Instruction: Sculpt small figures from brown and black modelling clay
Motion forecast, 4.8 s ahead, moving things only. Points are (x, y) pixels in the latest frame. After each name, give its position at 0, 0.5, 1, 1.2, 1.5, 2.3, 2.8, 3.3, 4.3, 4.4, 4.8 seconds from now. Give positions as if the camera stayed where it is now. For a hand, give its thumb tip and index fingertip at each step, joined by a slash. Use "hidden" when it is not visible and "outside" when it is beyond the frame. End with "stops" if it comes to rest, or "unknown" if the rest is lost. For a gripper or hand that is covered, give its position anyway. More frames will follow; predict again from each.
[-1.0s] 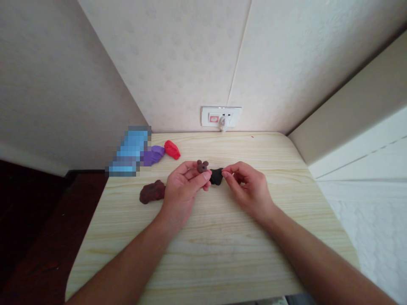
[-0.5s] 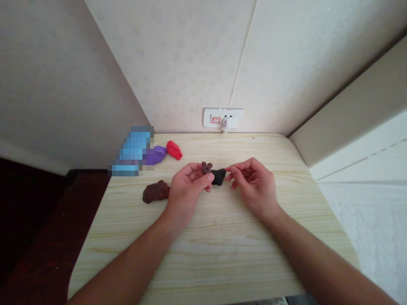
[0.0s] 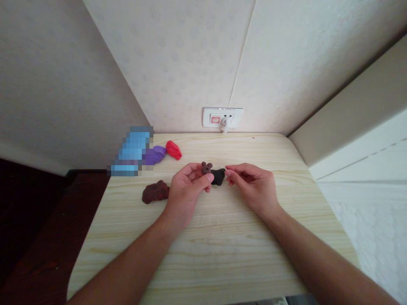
right hand: (226, 173)/(225, 170) (226, 172)/(227, 169) (225, 173)/(227, 171) (224, 174)/(229, 175) (229, 169)/(227, 171) (222, 175)/(216, 170) (220, 174)/(216, 169) (226, 175)/(216, 175) (234, 159)/(239, 164) (232, 161)/(237, 164) (241, 156)/(234, 167)

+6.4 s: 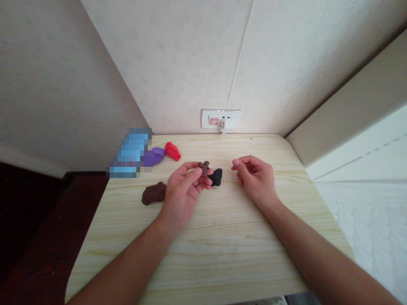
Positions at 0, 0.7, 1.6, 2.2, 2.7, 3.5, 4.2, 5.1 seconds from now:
right hand: (232, 161)/(234, 168) (233, 161)/(231, 158) (233, 160)/(232, 166) (230, 163)/(234, 164) (230, 164)/(230, 164) (229, 166)/(231, 167) (228, 167)/(228, 167) (233, 162)/(230, 171)

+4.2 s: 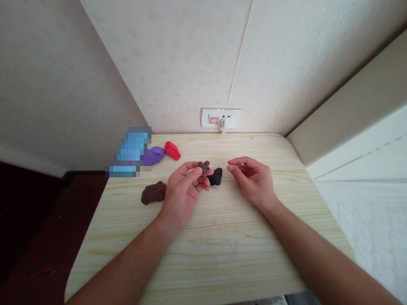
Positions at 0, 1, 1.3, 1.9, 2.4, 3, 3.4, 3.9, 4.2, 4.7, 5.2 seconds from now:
right hand: (228, 167)/(228, 166) (233, 162)/(230, 171) (231, 164)/(227, 162) (225, 169)/(230, 170) (228, 167)/(225, 165) (226, 166)/(230, 170) (227, 168)/(223, 166) (224, 172)/(223, 168) (223, 172)/(223, 169) (222, 172)/(217, 171) (221, 175)/(214, 175)

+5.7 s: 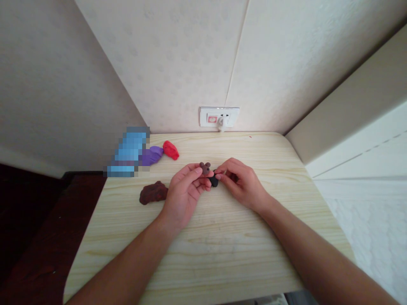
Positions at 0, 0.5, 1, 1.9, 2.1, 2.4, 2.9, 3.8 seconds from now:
right hand: (219, 175)/(215, 176) (220, 174)/(213, 177) (224, 168)/(223, 175) (225, 167)/(220, 167) (220, 172)/(219, 171) (220, 173)/(215, 171) (220, 177)/(206, 174) (224, 167)/(227, 167)

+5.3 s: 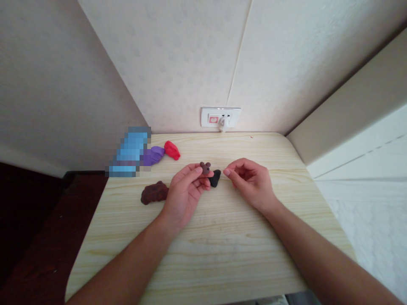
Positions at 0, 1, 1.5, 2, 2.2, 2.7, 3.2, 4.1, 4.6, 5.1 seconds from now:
right hand: (224, 171)/(227, 172) (228, 164)/(225, 166) (225, 168)/(230, 171) (227, 167)/(229, 176) (222, 173)/(225, 173) (222, 173)/(225, 171) (225, 169)/(225, 174) (225, 169)/(224, 176) (221, 175)/(224, 171) (223, 170)/(226, 178)

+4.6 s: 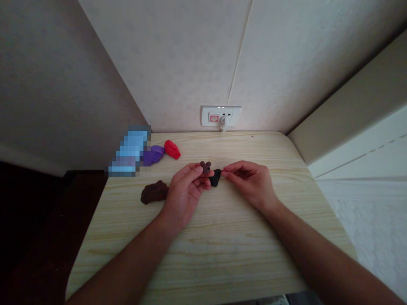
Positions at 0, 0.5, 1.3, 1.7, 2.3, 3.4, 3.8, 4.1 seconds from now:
right hand: (222, 174)/(225, 170) (223, 170)/(226, 178) (221, 175)/(225, 170) (222, 174)/(223, 169) (223, 170)/(226, 171) (228, 165)/(224, 178) (219, 178)/(224, 174) (219, 176)/(223, 175)

